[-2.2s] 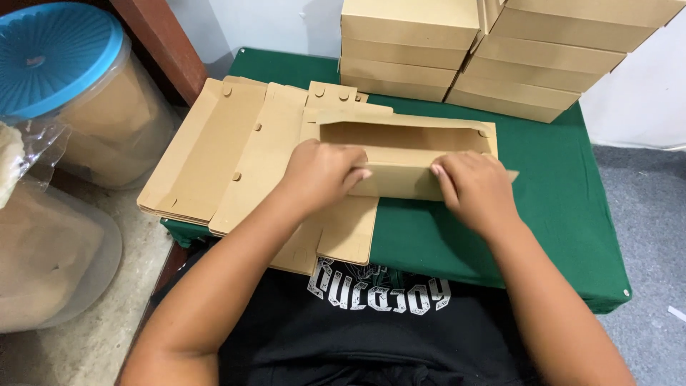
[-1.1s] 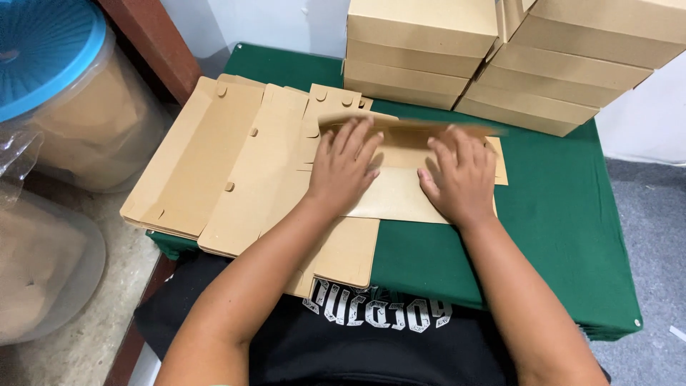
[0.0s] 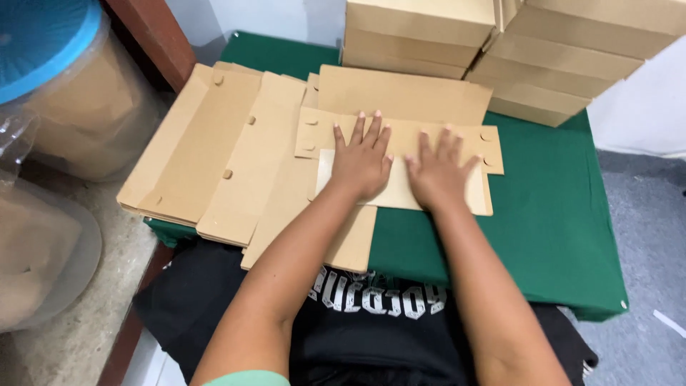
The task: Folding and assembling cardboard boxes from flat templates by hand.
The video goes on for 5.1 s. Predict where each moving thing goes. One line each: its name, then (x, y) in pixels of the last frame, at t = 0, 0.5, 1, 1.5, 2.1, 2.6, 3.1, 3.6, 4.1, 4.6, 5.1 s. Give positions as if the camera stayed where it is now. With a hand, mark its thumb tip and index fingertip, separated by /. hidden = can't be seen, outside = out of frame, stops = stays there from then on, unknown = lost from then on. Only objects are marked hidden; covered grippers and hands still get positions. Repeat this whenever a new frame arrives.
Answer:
left hand: (390, 153)/(388, 130) (360, 148)/(356, 127) (398, 173)/(399, 148) (399, 200)/(392, 169) (376, 188)/(370, 167) (344, 181)/(337, 163) (367, 182)/(349, 150) stops
right hand: (409, 157)/(424, 134) (423, 163)/(438, 139) (404, 182)/(414, 158) (404, 186)/(404, 167) (413, 187)/(412, 175) (431, 190)/(427, 178) (403, 185)/(422, 155) (436, 174)/(450, 146) (506, 140)/(480, 158) (343, 195)/(360, 156) (437, 192)/(455, 158)

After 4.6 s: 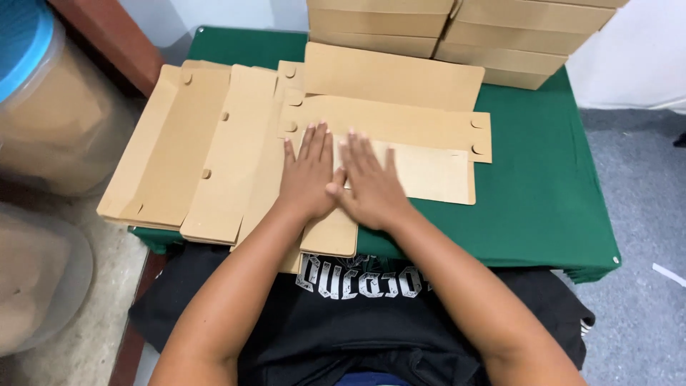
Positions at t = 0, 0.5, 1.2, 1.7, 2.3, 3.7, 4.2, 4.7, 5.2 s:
brown cardboard box template: (388, 123) (382, 123) (381, 120) (378, 121) (383, 122) (382, 124) (367, 139) (347, 118) (323, 91)
left hand: (344, 169)/(330, 136) (343, 168)/(325, 138) (343, 166)/(325, 137) (357, 184)/(353, 153) (327, 174)/(317, 145) (352, 142)/(346, 98) (322, 98)/(317, 86) (273, 85)/(271, 74) (235, 81)/(231, 70)
right hand: (324, 185)/(339, 144) (420, 171)/(435, 135) (401, 173)/(412, 138) (383, 174)/(386, 143) (344, 169)/(351, 137) (362, 185)/(359, 150) (364, 187)/(357, 161) (396, 148)/(409, 115) (402, 144)/(411, 112)

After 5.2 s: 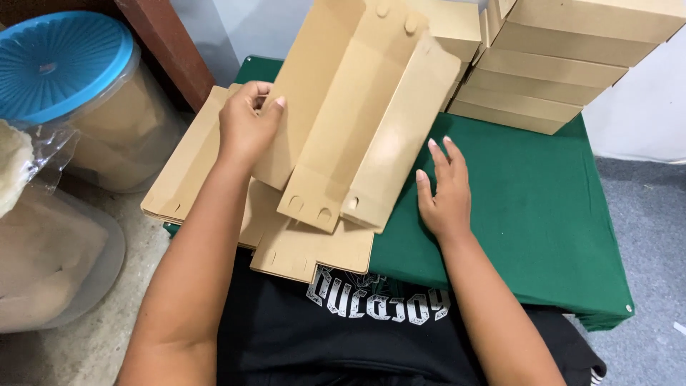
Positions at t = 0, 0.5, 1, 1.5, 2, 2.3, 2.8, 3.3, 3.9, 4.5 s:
brown cardboard box template: (354, 118) (353, 147) (362, 181) (360, 178) (366, 181) (364, 180) (357, 169) (365, 174) (370, 169) (348, 99)
left hand: (279, 103)/(277, 94) (368, 173)/(377, 162) (429, 205)/(426, 174) (416, 213)/(409, 182) (372, 199)/(356, 159) (294, 167)/(270, 134) (256, 151)/(238, 123) (308, 163)/(291, 128) (274, 145)/(277, 139) (262, 138)/(260, 129)
right hand: (421, 172)/(432, 144) (421, 173)/(417, 164) (481, 157)/(476, 143) (449, 183)/(455, 156) (471, 181)/(467, 165) (476, 173)/(476, 155) (465, 169)/(470, 152) (464, 170)/(463, 158) (480, 165)/(483, 151) (472, 166)/(463, 145)

